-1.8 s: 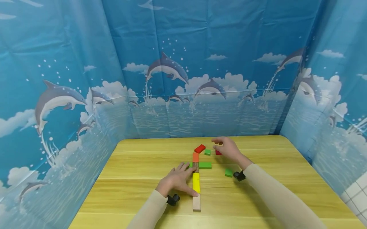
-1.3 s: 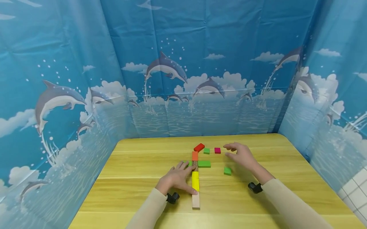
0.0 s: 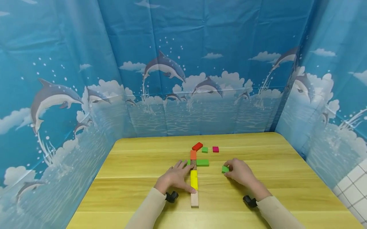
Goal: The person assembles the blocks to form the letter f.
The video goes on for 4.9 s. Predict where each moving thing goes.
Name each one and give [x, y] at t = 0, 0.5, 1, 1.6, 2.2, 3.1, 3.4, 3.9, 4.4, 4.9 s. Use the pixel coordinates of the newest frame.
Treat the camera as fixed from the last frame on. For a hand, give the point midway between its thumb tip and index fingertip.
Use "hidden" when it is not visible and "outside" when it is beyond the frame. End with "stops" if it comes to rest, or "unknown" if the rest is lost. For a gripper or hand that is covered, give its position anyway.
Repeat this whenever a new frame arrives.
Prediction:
small green block: [225, 169] [224, 168] [224, 169] [225, 169] [223, 164] [215, 151] [212, 146] [208, 144] stops
right hand: [230, 170] [229, 169] [229, 171] [229, 171] [227, 164] [219, 151] [216, 147] [213, 144] stops

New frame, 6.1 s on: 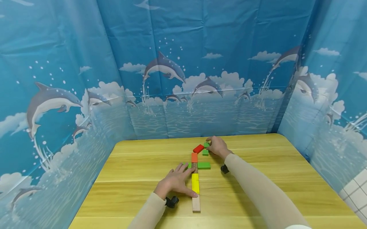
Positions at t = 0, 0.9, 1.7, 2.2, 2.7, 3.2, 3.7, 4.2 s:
right hand: [212, 144] [208, 146] [209, 151] [209, 152] [209, 154] [208, 158] [209, 157] [212, 155]

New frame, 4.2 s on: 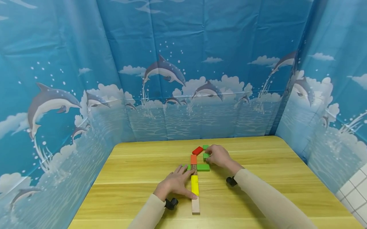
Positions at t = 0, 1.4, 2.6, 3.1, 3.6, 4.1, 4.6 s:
small green block: [206, 156] [212, 146] stops
right hand: [211, 157] [217, 145] [218, 148] [217, 148] [217, 149] [218, 147] [219, 146]

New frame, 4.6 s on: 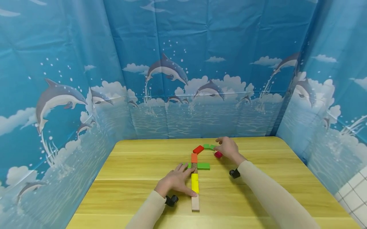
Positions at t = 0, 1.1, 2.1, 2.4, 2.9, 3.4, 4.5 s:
right hand: [220, 145] [223, 152] [224, 153] [224, 153] [223, 151] stops

